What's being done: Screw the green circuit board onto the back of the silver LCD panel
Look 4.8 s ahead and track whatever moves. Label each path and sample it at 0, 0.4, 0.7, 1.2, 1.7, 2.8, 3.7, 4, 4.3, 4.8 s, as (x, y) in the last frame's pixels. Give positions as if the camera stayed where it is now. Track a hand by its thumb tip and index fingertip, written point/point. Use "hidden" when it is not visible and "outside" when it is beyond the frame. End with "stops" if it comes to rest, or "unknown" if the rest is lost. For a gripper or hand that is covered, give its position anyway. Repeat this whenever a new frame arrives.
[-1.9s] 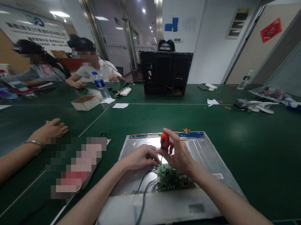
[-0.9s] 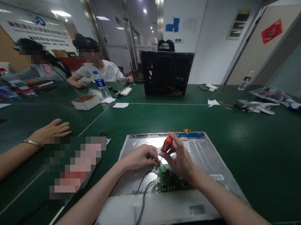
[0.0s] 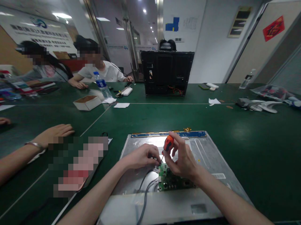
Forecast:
left hand: (160, 166)/(161, 166) (160, 165)/(160, 166) (160, 165)/(158, 167) (159, 164)/(158, 167) (159, 164)/(155, 166) (160, 165)/(157, 166) (159, 163)/(157, 166) (158, 163)/(157, 166) (160, 164)/(159, 165) (160, 164)/(159, 165)
right hand: (165, 153)/(169, 133) (164, 152)/(169, 135) (164, 154)/(166, 138) (165, 155)/(165, 135) (163, 155)/(164, 138) (164, 155)/(165, 138) (164, 155)/(165, 138) (163, 155)/(163, 138) (165, 153)/(166, 136) (164, 154)/(165, 136)

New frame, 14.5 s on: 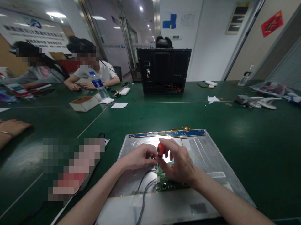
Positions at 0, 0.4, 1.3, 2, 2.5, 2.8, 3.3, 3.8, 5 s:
left hand: (156, 164)/(156, 163) (156, 164)/(157, 163) (156, 164)/(158, 163) (157, 163)/(158, 163) (156, 164)/(158, 163) (157, 163)/(159, 163) (157, 163)/(162, 162) stops

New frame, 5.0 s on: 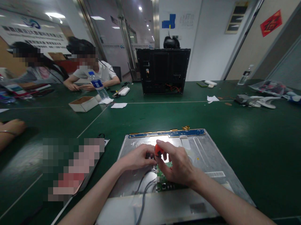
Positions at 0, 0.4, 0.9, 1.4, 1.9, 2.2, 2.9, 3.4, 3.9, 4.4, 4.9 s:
orange and black screwdriver: (159, 152) (158, 153) (161, 147) (161, 147) (164, 148) (162, 147) (163, 148) (164, 150) (164, 149) stops
left hand: (156, 164)/(162, 162) (155, 164)/(159, 162) (157, 165)/(157, 168) (157, 165)/(157, 166) stops
right hand: (159, 158)/(156, 142) (158, 158)/(155, 142) (161, 153)/(160, 134) (161, 153)/(160, 134) (163, 152)/(163, 134) (162, 154)/(160, 136) (163, 154)/(160, 135) (162, 153)/(158, 138) (162, 152)/(160, 137) (164, 153)/(160, 133) (162, 152)/(160, 135)

